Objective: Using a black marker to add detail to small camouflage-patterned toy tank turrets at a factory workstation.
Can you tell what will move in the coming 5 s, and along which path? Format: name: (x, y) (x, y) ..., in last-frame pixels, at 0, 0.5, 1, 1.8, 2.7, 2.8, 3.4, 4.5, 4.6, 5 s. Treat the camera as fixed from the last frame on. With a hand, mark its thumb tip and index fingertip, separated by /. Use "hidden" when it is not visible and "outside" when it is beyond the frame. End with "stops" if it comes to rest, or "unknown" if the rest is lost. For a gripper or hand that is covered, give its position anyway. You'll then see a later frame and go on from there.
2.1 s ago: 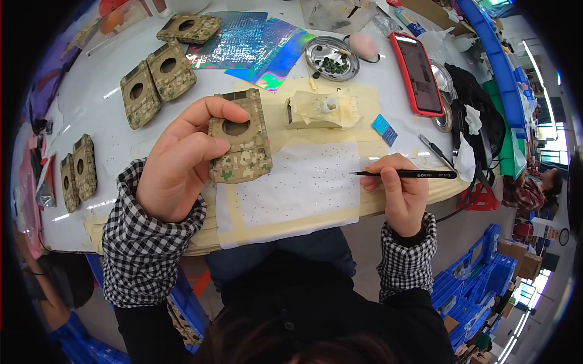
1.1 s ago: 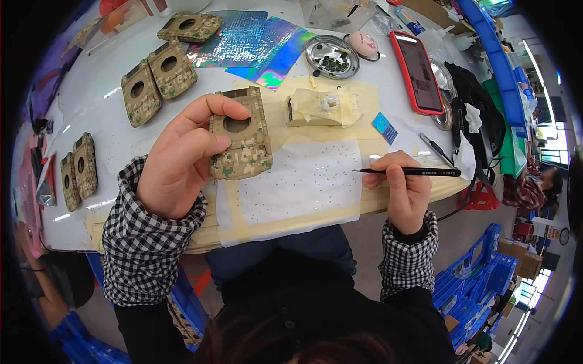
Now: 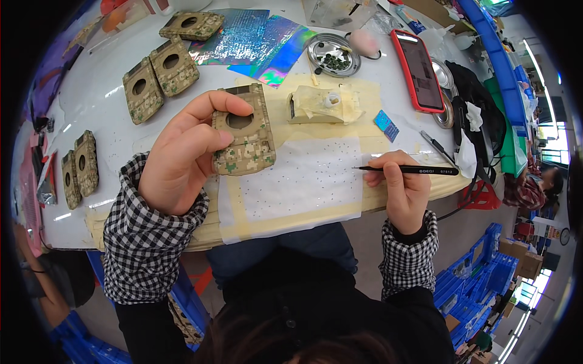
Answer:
black tweezers: (407, 169) (412, 166) (377, 136) (348, 135) (338, 151) (338, 152) (335, 147) (371, 106) (371, 105) (391, 97)
left hand: (224, 135)/(242, 110) (223, 134)/(243, 111) (235, 136)/(256, 112) (241, 146)/(257, 113) (246, 152)/(257, 113) (246, 153)/(257, 113) (246, 152)/(258, 113) (230, 128)/(254, 108) (227, 122)/(251, 106) (219, 112)/(246, 102)
right hand: (386, 162)/(373, 164) (398, 158)/(381, 161) (314, 155)/(311, 137) (282, 158)/(278, 140) (274, 177)/(268, 153) (273, 178)/(268, 154) (273, 173)/(271, 147) (345, 110)/(315, 97) (349, 110)/(314, 92) (364, 102)/(351, 86)

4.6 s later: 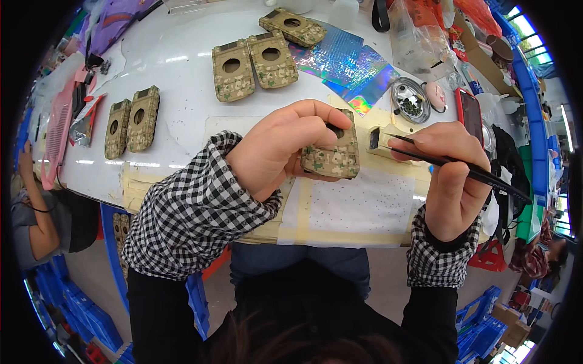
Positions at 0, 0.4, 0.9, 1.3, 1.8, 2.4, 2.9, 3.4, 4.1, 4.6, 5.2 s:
black tweezers: (460, 166) (468, 162) (499, 186) (496, 179) (498, 177) (495, 166) (495, 169) (495, 170) (489, 164) (493, 171) (488, 164)
left hand: (332, 134)/(347, 126) (326, 123)/(342, 121) (320, 128)/(335, 122) (321, 129)/(335, 121) (321, 132)/(337, 121) (324, 134)/(340, 122) (325, 133)/(341, 122) (326, 132)/(340, 122) (324, 134)/(337, 125) stops
right hand: (448, 165)/(421, 140) (452, 159)/(444, 144) (507, 163)/(501, 163) (500, 157)/(493, 164) (501, 152)/(493, 158) (494, 138)/(488, 147) (495, 140)/(488, 149) (494, 141)/(487, 149) (486, 140)/(481, 141) (493, 143)/(485, 144) (486, 140)/(480, 140)

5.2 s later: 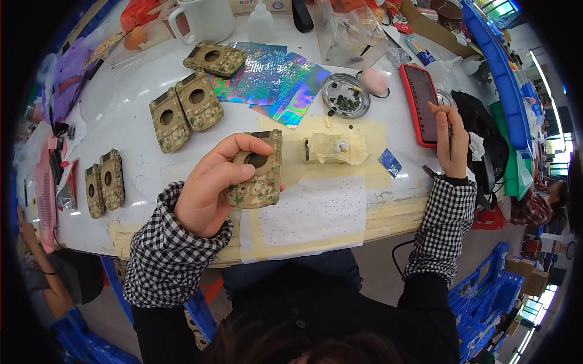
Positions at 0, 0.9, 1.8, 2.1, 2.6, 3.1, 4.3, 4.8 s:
black tweezers: (450, 136) (453, 137) (455, 138) (453, 136) (456, 142) (461, 147) (457, 148) (463, 143)
right hand: (442, 112)/(437, 113) (443, 112)/(438, 113) (448, 113)/(440, 114) (446, 112)/(439, 113) (450, 115)/(442, 120) (458, 116)/(447, 121) (452, 116)/(441, 121) (463, 114)/(451, 124)

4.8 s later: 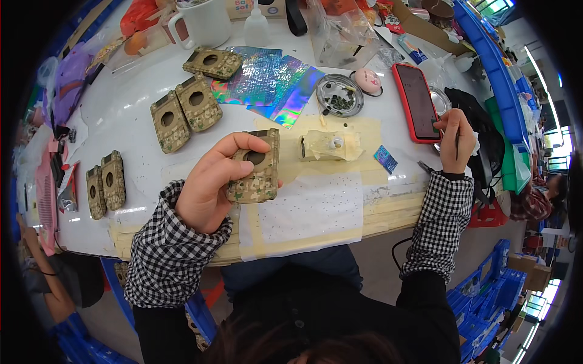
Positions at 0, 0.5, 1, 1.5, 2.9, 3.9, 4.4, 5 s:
camouflage toy tank hull: (254, 167) (254, 167) (254, 168) (261, 167) (263, 176) stops
black tweezers: (457, 137) (459, 137) (424, 167) (371, 156) (341, 165) (373, 152) (461, 145) (456, 137)
left hand: (245, 164)/(262, 148) (245, 164)/(262, 148) (245, 166)/(263, 148) (251, 165)/(268, 147) (257, 171)/(277, 155) (257, 173)/(274, 154) stops
right hand: (455, 109)/(444, 120) (459, 110)/(447, 120) (406, 136)/(407, 130) (342, 143)/(348, 132) (297, 159)/(297, 156) (348, 130)/(355, 125) (458, 117)/(451, 120) (450, 114)/(446, 119)

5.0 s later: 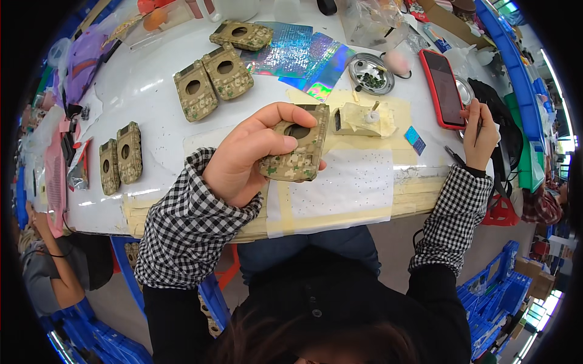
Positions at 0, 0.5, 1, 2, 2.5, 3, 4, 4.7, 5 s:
black tweezers: (479, 126) (478, 124) (475, 125) (462, 111) (450, 93) (476, 101) (466, 103) (452, 90) (458, 92)
left hand: (290, 141)/(310, 124) (289, 140)/(310, 123) (289, 141)/(312, 123) (290, 140)/(311, 120) (290, 140)/(309, 121) (297, 139)/(314, 119) (294, 135)/(307, 118) (290, 136)/(303, 117) (289, 132)/(302, 114)
right hand: (474, 103)/(470, 107) (473, 102)/(470, 107) (471, 99)/(466, 100) (436, 98)/(462, 98) (429, 90)/(455, 88) (453, 79)/(478, 84) (445, 95)/(470, 99) (433, 87)/(458, 85) (438, 85)/(463, 88)

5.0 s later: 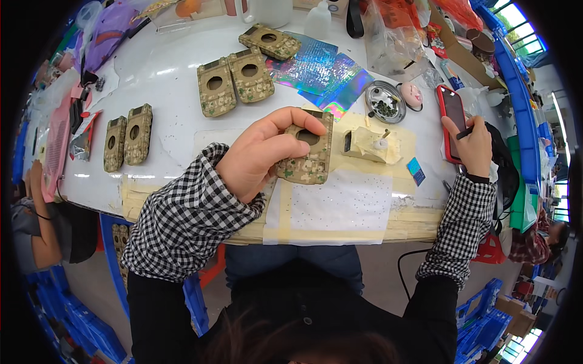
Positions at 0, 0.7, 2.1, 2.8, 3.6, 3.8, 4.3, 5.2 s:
black tweezers: (465, 131) (432, 162) (344, 199) (343, 197) (342, 197) (343, 197) (343, 197) (395, 202)
left hand: (304, 146)/(318, 130) (306, 145)/(320, 132) (306, 128)/(320, 119) stops
right hand: (448, 122)/(470, 128) (406, 137)/(413, 126) (313, 209)/(309, 201) (312, 209)/(309, 200) (314, 206)/(308, 200) (314, 207)/(308, 200) (315, 206)/(309, 200) (360, 215)/(354, 194)

